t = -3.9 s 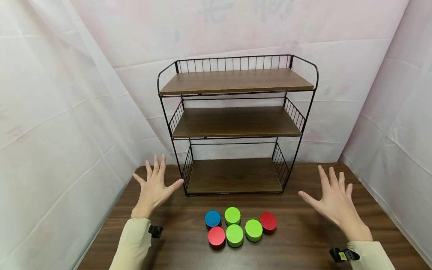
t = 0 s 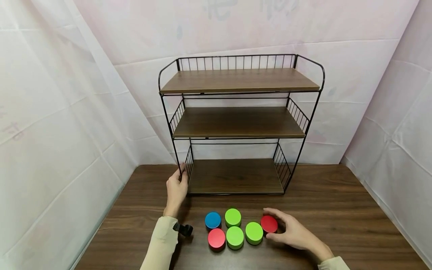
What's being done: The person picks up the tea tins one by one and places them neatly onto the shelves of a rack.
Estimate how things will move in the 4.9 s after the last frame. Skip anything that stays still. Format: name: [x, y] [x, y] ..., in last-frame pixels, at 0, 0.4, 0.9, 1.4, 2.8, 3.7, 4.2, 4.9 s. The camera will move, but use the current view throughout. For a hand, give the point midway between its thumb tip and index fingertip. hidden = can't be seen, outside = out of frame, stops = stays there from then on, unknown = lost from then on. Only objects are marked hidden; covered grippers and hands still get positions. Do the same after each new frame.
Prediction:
red round tea tin: [269, 225] [269, 225] [269, 223] [270, 219] [266, 205] [262, 192] [264, 190] [265, 185]
right hand: [259, 224] [259, 226] [260, 224] [261, 218] [257, 204] [253, 191] [255, 188] [257, 184]

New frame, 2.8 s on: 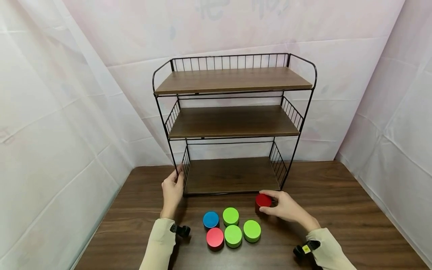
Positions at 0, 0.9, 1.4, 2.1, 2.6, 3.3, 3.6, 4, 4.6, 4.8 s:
red round tea tin: [263, 202] [259, 190] [261, 188] [262, 183] [261, 180] [262, 178] [260, 178] stops
right hand: [255, 202] [250, 190] [252, 187] [253, 182] [254, 179] stops

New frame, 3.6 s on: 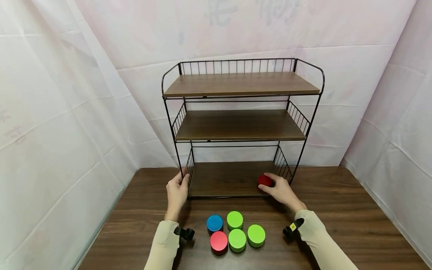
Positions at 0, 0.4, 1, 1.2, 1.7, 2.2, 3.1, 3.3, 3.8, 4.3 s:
right hand: [257, 180] [255, 180] [256, 180] [258, 182] [262, 186] [270, 189] [261, 197] [258, 199] [251, 207] [247, 222]

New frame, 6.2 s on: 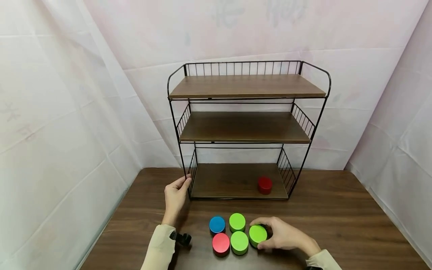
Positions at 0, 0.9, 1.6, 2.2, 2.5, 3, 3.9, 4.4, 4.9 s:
green round tea tin: [258, 235] [257, 209] [245, 197] [238, 193] [236, 190] [232, 186] [228, 185] [225, 185] [224, 185]
right hand: [248, 236] [247, 209] [236, 197] [230, 193] [227, 190] [223, 185] [219, 185] [217, 184] [216, 184]

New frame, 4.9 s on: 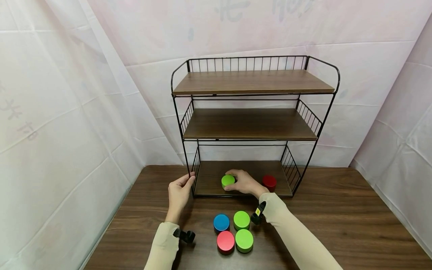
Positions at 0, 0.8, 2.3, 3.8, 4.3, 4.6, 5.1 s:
right hand: [219, 182] [219, 181] [224, 178] [242, 207] [245, 212] stops

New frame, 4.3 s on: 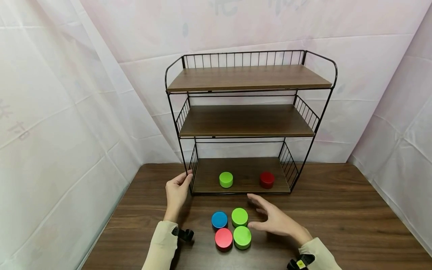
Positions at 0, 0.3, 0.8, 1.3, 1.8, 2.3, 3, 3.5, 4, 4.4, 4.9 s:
right hand: [243, 209] [246, 211] [244, 210] [237, 214] stops

